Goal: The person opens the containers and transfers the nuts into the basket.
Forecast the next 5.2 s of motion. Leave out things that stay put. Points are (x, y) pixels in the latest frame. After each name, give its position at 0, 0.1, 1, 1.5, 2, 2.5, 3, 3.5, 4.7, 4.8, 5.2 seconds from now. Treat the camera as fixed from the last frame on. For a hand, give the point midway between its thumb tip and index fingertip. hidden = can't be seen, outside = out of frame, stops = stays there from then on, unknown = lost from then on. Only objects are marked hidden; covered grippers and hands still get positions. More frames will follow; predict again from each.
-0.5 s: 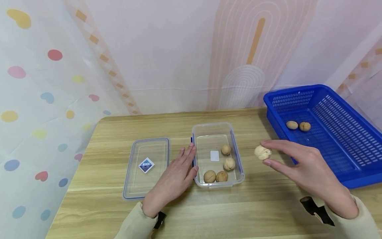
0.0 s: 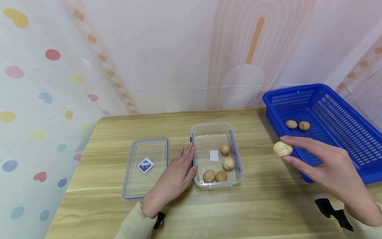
pale cream walnut: (282, 149) (285, 149) (314, 141) (317, 139) (319, 137) (319, 137) (314, 139) (312, 140) (306, 144) (306, 145) (307, 147)
right hand: (271, 150) (274, 149) (303, 139) (306, 136) (310, 134) (310, 135) (304, 138) (302, 139) (294, 141) (294, 143) (295, 145)

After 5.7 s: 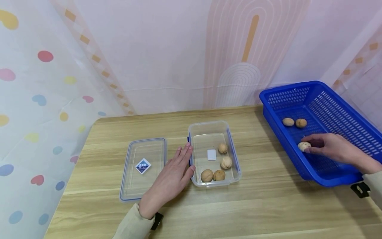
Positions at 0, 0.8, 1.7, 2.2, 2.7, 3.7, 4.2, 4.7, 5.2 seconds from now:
right hand: (293, 145) (293, 147) (304, 134) (304, 133) (291, 138) (246, 154) (224, 160) (211, 162) (202, 164)

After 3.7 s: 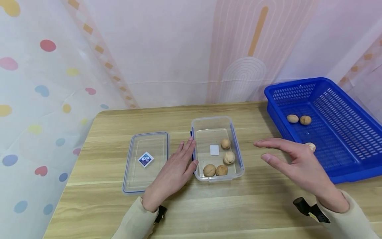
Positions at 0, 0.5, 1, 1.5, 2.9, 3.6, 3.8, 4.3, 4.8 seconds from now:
right hand: (250, 150) (227, 156) (215, 157) (205, 159) (197, 166) (199, 169) (199, 170) (199, 171) (198, 167)

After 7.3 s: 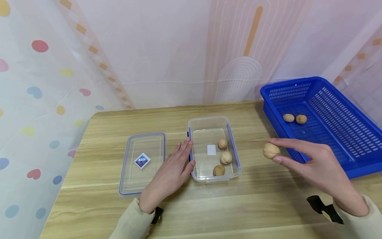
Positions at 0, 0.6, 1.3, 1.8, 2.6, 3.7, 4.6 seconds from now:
tan walnut: (272, 151) (302, 144) (322, 133) (320, 132) (319, 136) (316, 141) (317, 143)
right hand: (262, 151) (293, 143) (314, 129) (310, 130) (310, 134) (307, 138) (304, 140)

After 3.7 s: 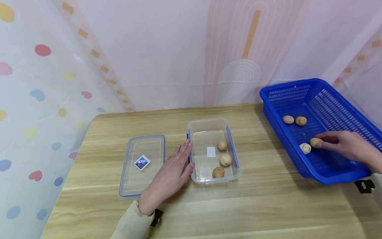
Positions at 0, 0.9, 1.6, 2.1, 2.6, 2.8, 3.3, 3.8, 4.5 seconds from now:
right hand: (307, 140) (305, 142) (313, 126) (314, 125) (296, 130) (284, 136) (256, 148) (236, 156) (219, 158)

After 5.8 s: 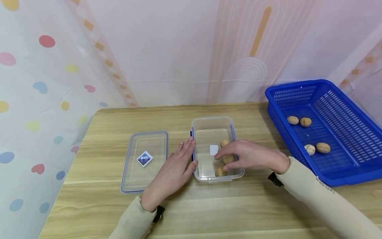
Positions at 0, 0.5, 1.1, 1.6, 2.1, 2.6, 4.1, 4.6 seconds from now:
golden brown walnut with dark seam: (221, 172) (221, 172) (221, 172) (219, 168) (218, 164) (221, 159) (255, 159) (275, 154)
right hand: (211, 164) (211, 169) (212, 171) (210, 168) (209, 164) (212, 160) (246, 159) (266, 154)

